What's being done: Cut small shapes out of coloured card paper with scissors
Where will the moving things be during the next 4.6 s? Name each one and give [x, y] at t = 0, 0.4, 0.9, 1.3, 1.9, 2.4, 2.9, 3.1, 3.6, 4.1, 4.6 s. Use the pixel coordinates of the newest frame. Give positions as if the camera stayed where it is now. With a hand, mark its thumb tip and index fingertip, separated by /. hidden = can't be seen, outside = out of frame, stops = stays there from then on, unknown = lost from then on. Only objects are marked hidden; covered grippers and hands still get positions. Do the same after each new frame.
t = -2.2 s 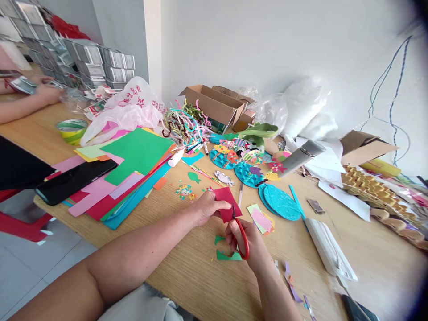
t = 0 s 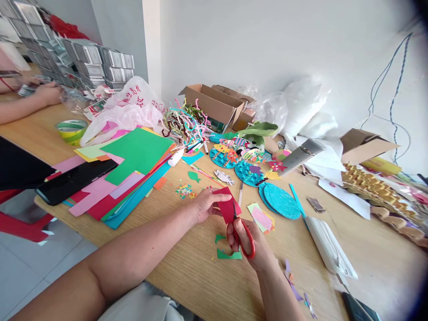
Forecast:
left hand: [231, 197]/[230, 197] [232, 204]/[228, 197] [232, 206]/[229, 200] [234, 208]/[232, 203] stops

